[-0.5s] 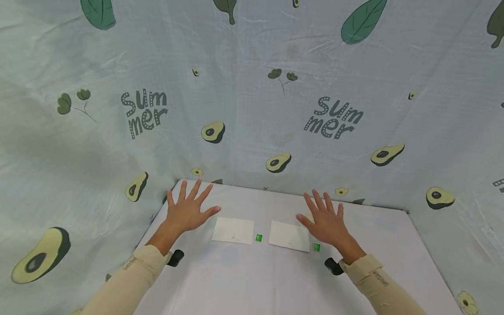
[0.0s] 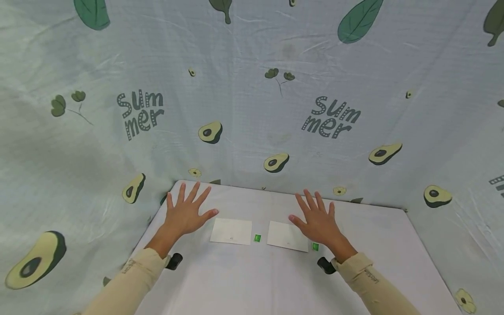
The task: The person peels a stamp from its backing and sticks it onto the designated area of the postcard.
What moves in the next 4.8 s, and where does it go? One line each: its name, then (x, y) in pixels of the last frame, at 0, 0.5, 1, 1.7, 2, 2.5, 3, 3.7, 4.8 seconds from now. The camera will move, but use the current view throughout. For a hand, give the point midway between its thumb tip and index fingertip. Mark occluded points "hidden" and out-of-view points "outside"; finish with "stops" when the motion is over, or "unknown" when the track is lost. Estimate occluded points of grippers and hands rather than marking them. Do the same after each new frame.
right hand: (290, 206) (281, 206) (273, 207) (265, 211) unknown

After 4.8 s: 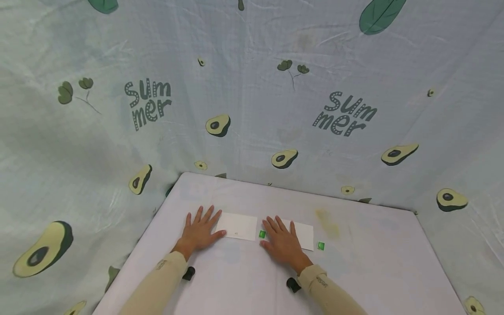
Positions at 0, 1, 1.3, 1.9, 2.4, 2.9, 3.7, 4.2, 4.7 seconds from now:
small green stamp: (262, 234) (262, 234) (262, 234) (263, 230) hidden hidden hidden (267, 216) (265, 216)
right hand: (259, 232) (257, 234) (256, 233) (258, 229) (259, 229) (262, 225) (265, 218) (264, 215) (262, 215)

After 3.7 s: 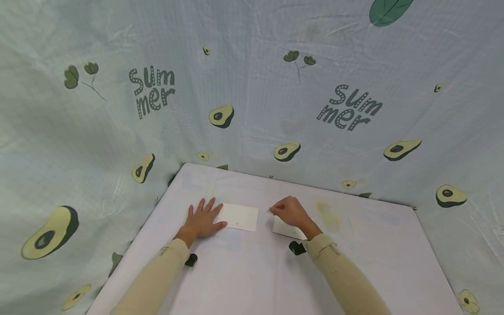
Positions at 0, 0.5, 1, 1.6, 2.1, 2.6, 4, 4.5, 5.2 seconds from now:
left hand: (221, 213) (222, 213) (232, 207) (253, 205) (258, 207) (260, 203) (259, 201) stops
right hand: (267, 211) (266, 208) (264, 207) (260, 210) (257, 210) (261, 207) stops

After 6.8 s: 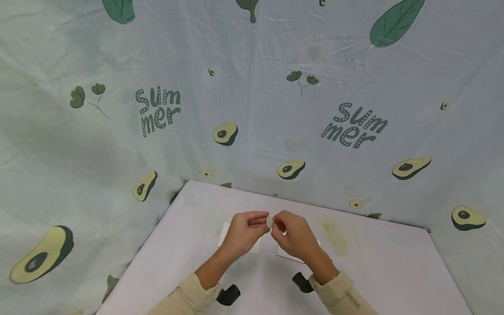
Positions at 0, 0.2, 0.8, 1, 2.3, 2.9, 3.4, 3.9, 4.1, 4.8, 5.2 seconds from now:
small translucent stamp backing: (272, 222) (275, 222) (289, 230) (287, 238) hidden hidden hidden (276, 277) stops
left hand: (265, 219) (267, 220) (265, 221) (265, 222) (258, 219) (263, 217) (257, 215) (240, 218) (237, 218) (232, 221) unknown
right hand: (270, 225) (275, 223) (287, 233) (286, 244) (273, 252) (263, 216) (266, 211) (274, 213) (276, 215) (271, 221) (268, 222)

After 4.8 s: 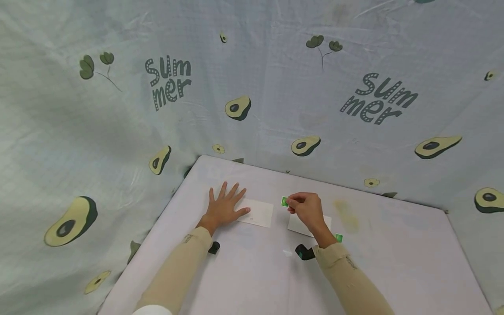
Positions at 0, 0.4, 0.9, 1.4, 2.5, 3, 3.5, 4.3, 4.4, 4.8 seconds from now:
small green stamp: (285, 201) (282, 201) (278, 203) (272, 204) (269, 207) stops
right hand: (283, 200) (280, 201) (277, 202) (271, 204) (268, 205) (267, 206) (268, 206) stops

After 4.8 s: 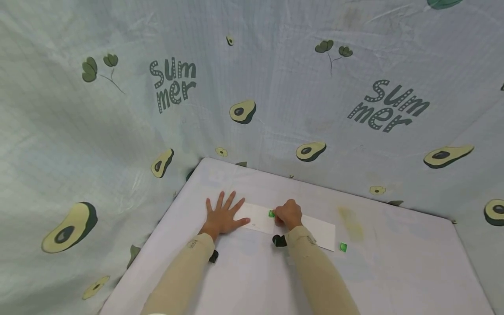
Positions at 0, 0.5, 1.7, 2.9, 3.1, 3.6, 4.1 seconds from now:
right hand: (274, 212) (271, 215) (289, 197) unknown

